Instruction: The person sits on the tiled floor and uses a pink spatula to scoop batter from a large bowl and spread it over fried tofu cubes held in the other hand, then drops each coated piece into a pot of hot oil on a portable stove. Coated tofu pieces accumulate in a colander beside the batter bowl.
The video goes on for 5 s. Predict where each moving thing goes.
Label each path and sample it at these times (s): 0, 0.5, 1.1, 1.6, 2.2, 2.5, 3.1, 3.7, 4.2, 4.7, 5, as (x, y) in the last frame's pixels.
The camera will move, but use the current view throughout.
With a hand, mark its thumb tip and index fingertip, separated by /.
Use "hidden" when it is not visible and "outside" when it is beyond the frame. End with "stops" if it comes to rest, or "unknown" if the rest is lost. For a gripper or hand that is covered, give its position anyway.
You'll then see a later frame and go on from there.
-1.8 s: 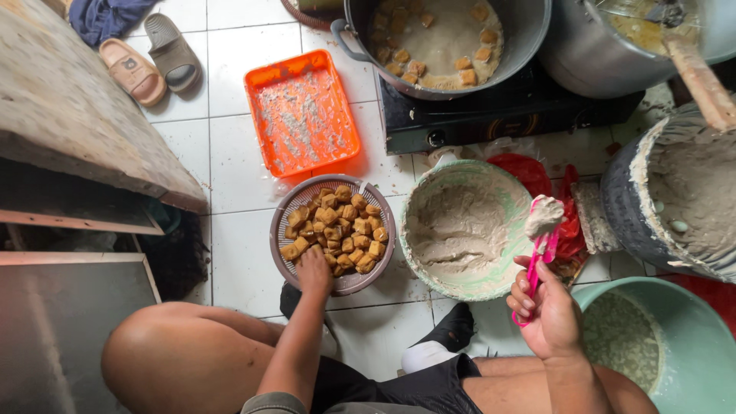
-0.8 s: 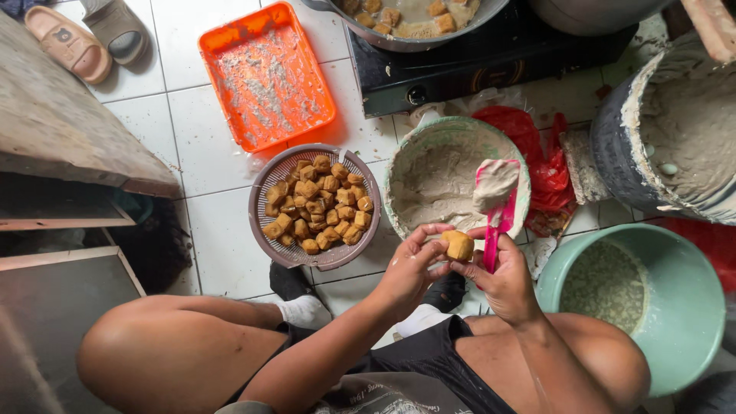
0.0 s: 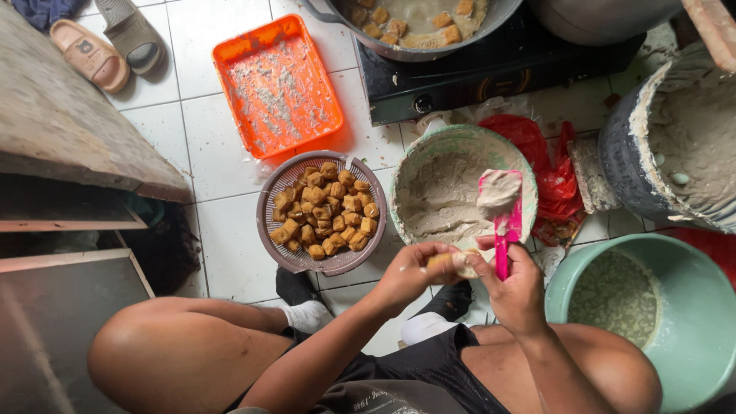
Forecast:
pink spatula: (504, 223) (478, 229) (484, 222) (464, 237) (519, 214) (513, 215) (458, 217) (420, 223) (499, 205) (503, 225) (498, 229)
fried tofu cube: (451, 266) (450, 230) (425, 209) (435, 205) (391, 30) hidden hidden hidden hidden hidden hidden
fried tofu cube: hidden hidden hidden hidden hidden hidden hidden hidden (367, 223) (445, 253) (446, 257)
left hand: (454, 257)/(460, 252) (443, 230)/(440, 195) (438, 227)/(433, 196) (436, 219)/(428, 196) (376, 89)/(381, 82) (363, 194)/(350, 182) (353, 262)/(337, 237) (344, 259)/(343, 241) (372, 222)/(363, 221) (440, 250)/(435, 240) (447, 249)/(449, 246)
right hand: (478, 258)/(479, 248) (486, 249)/(483, 233) (502, 242)/(505, 225) (477, 256)/(468, 248) (520, 230)/(497, 223) (516, 230)/(497, 227) (464, 228)/(461, 218) (419, 240)/(416, 230) (498, 222)/(491, 221) (473, 256)/(477, 246) (477, 258)/(480, 246)

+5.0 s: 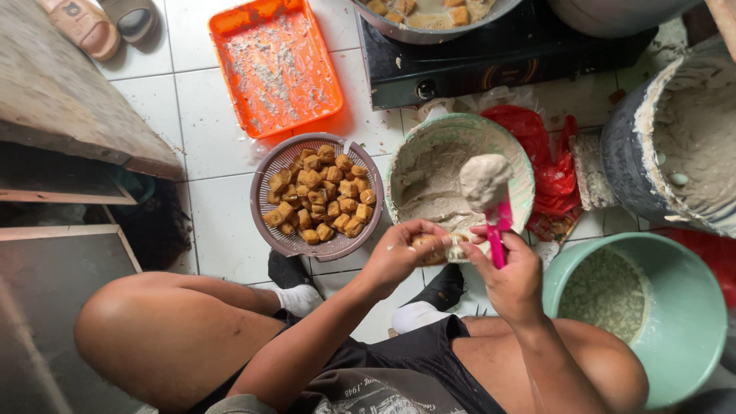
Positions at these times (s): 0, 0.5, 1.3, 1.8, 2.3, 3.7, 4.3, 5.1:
pink spatula: (496, 221) (479, 216) (510, 209) (495, 230) (531, 217) (539, 211) (530, 221) (524, 221)
fried tofu cube: (442, 246) (447, 195) (452, 181) (479, 189) (404, 102) hidden hidden hidden
fried tofu cube: hidden hidden hidden hidden hidden (371, 175) (489, 242) (470, 214)
left hand: (443, 238)/(445, 236) (443, 235)/(434, 174) (443, 198)/(449, 167) (471, 206)/(480, 176) (404, 104)/(411, 106) (369, 175)/(372, 170) (482, 240)/(489, 228) (467, 208)/(471, 214)
right hand: (473, 248)/(476, 236) (492, 232)/(489, 213) (518, 232)/(519, 217) (500, 246)/(484, 232) (537, 226)/(503, 222) (529, 223)/(519, 219) (493, 245)/(503, 232) (514, 238)/(492, 243)

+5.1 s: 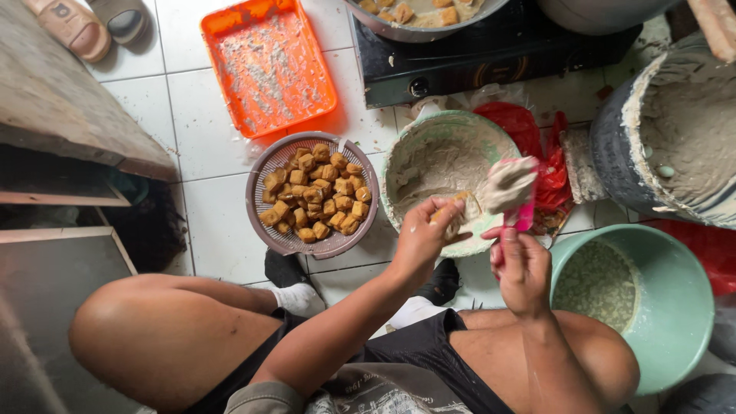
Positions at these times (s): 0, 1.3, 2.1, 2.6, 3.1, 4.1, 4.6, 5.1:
pink spatula: (515, 216) (521, 201) (531, 188) (545, 187) (465, 210) (488, 218) (480, 225) (491, 222)
fried tofu cube: (462, 210) (442, 169) (397, 77) hidden hidden hidden hidden hidden
fried tofu cube: hidden hidden hidden hidden hidden hidden (419, 239) (447, 250)
left hand: (459, 204)/(463, 210) (446, 185)/(443, 156) (414, 74)/(381, 76) unknown
right hand: (506, 232)/(484, 238) (517, 220)/(525, 202) (528, 212)/(516, 198) (558, 190)/(550, 189) (478, 229)/(474, 212) (489, 234)/(482, 227) (450, 248)/(457, 237) (455, 253)/(461, 243)

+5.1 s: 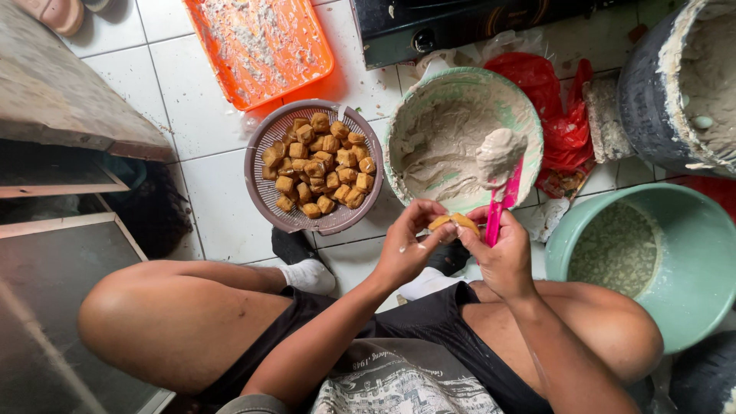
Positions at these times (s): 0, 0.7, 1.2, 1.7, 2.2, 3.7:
pink spatula: (501, 193) (474, 204) (474, 193) (459, 201) (514, 162) (440, 206)
fried tofu cube: (453, 225) (424, 178) (438, 180) (411, 172) (394, 30) hidden
left hand: (453, 233)/(447, 214) (416, 178)/(413, 179) (431, 210)/(420, 160) (416, 189)/(403, 162) (379, 62)/(381, 55) (301, 191)/(282, 184)
right hand: (462, 228)/(469, 216) (478, 219)/(454, 229) (485, 209)/(484, 189) (476, 212)/(475, 197) (513, 193)/(503, 176) (448, 215)/(441, 203)

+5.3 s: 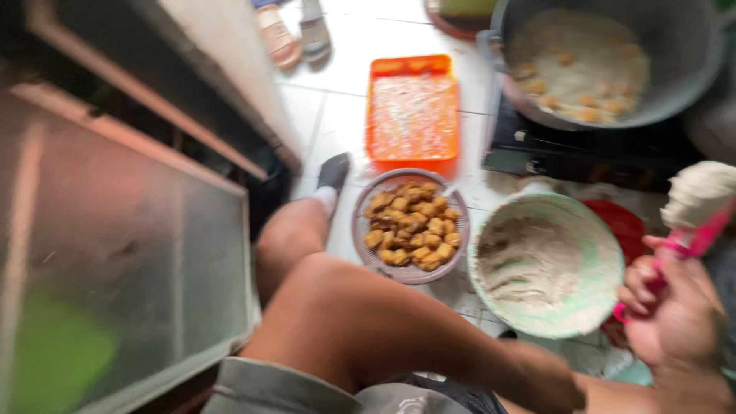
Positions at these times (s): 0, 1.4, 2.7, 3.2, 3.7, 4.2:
pink spatula: (681, 244) (593, 270) (646, 278) (651, 289) (645, 286) (514, 286)
fried tofu cube: hidden (582, 238) (492, 208) hidden hidden hidden
left hand: (566, 409)/(587, 413) (562, 269)/(573, 220) (499, 212)/(487, 205) (436, 241)/(426, 208) (405, 250)/(401, 236) (422, 255)/(415, 256)
right hand: (668, 253)/(652, 250) (602, 294)/(598, 275) (632, 299)/(619, 278) (651, 302)/(613, 284) (638, 299)/(635, 290) (521, 297)/(519, 284)

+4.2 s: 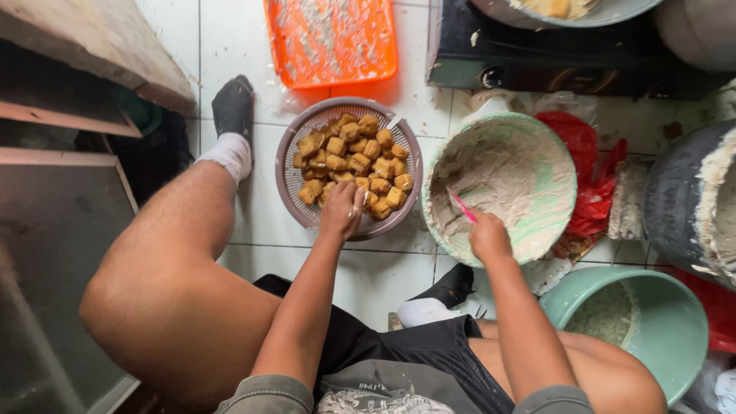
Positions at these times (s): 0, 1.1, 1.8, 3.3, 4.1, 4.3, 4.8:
pink spatula: (463, 208) (552, 193) (520, 204) (543, 189) (569, 191) (507, 213) (460, 245)
fried tofu cube: hidden (521, 222) (471, 185) (468, 158) hidden hidden hidden
left hand: (364, 190)/(357, 192) (517, 217)/(517, 198) (488, 183)/(480, 184) (471, 183)/(457, 146) (364, 181)/(347, 151) (342, 199)/(336, 167) (375, 198)/(372, 184)
right hand: (471, 219)/(468, 205) (519, 237)/(532, 219) (523, 232)/(494, 220) (557, 226)/(549, 215) (553, 217)/(551, 206) (520, 231)/(515, 223) (465, 258)/(463, 260)

